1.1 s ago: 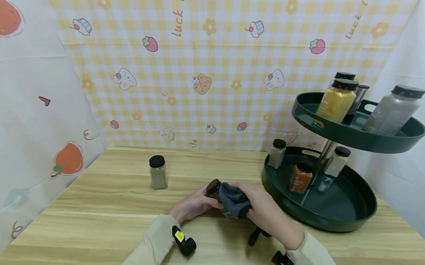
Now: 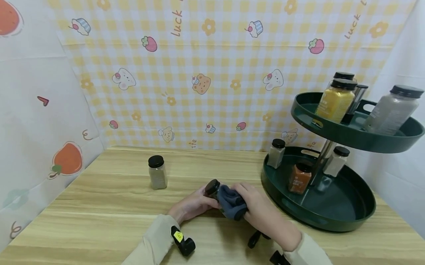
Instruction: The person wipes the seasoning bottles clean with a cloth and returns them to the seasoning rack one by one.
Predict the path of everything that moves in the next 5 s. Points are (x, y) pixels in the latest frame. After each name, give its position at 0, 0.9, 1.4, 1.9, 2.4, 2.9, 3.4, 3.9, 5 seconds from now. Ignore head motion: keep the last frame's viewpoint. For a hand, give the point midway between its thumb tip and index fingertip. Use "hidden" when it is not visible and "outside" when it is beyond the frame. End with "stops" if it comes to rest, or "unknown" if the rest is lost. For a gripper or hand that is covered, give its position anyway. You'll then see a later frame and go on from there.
dark gray cloth: (232, 202) (234, 203) (246, 209) (235, 203) (245, 209) (236, 204) (243, 207) (236, 204) (236, 201)
right hand: (233, 200) (234, 198) (246, 206) (236, 198) (244, 207) (238, 201) (243, 204) (239, 202) (237, 195)

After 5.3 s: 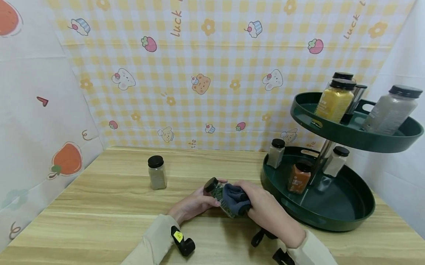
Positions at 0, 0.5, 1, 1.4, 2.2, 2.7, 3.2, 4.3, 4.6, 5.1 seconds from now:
green herb seasoning bottle: (218, 194) (218, 194) (216, 184) (213, 179) (217, 189) (218, 186) (217, 187) (216, 186) stops
dark gray cloth: (236, 200) (236, 202) (248, 198) (246, 198) (249, 195) (249, 195) (248, 195) stops
left hand: (221, 194) (221, 195) (212, 184) (208, 177) (215, 189) (213, 187) (213, 186) (212, 184) stops
right hand: (240, 196) (237, 198) (245, 185) (244, 185) (239, 184) (244, 185) (243, 184) (243, 192) stops

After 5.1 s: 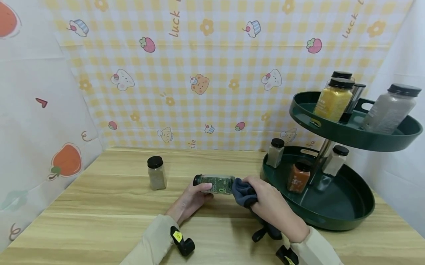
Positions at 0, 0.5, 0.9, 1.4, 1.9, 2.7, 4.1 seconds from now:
dark gray cloth: (245, 196) (240, 197) (247, 194) (235, 199) (244, 194) (244, 193) (231, 203)
right hand: (243, 190) (237, 189) (244, 185) (231, 193) (239, 185) (238, 187) (225, 198)

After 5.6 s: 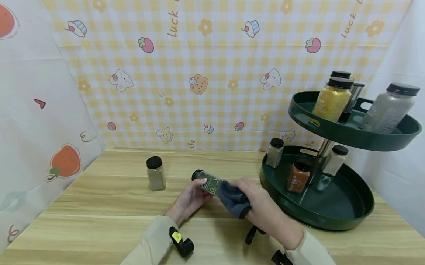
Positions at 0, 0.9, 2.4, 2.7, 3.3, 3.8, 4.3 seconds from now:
dark gray cloth: (234, 200) (232, 202) (241, 194) (235, 199) (240, 194) (227, 208) (240, 194)
right hand: (228, 194) (227, 197) (235, 189) (231, 195) (237, 189) (223, 203) (236, 188)

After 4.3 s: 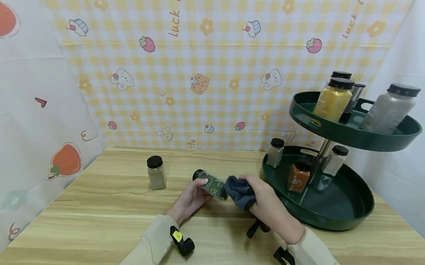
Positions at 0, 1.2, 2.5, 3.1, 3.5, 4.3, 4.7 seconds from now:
green herb seasoning bottle: (211, 185) (204, 181) (199, 179) stops
dark gray cloth: (240, 194) (242, 204) (240, 220) stops
left hand: (208, 182) (201, 173) (195, 168) stops
right hand: (236, 188) (236, 195) (247, 204) unknown

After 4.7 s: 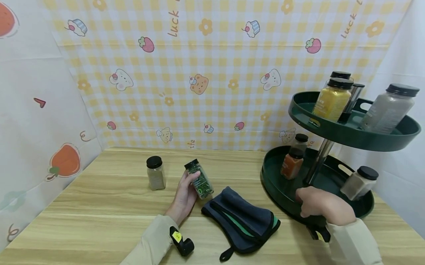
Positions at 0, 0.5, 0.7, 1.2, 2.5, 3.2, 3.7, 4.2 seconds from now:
green herb seasoning bottle: (199, 179) (204, 176) (207, 173) (238, 165) (290, 175) (296, 175) (296, 180) (296, 180)
left hand: (195, 169) (198, 168) (202, 166) (236, 161) (287, 175) (289, 168) (251, 161) (183, 141)

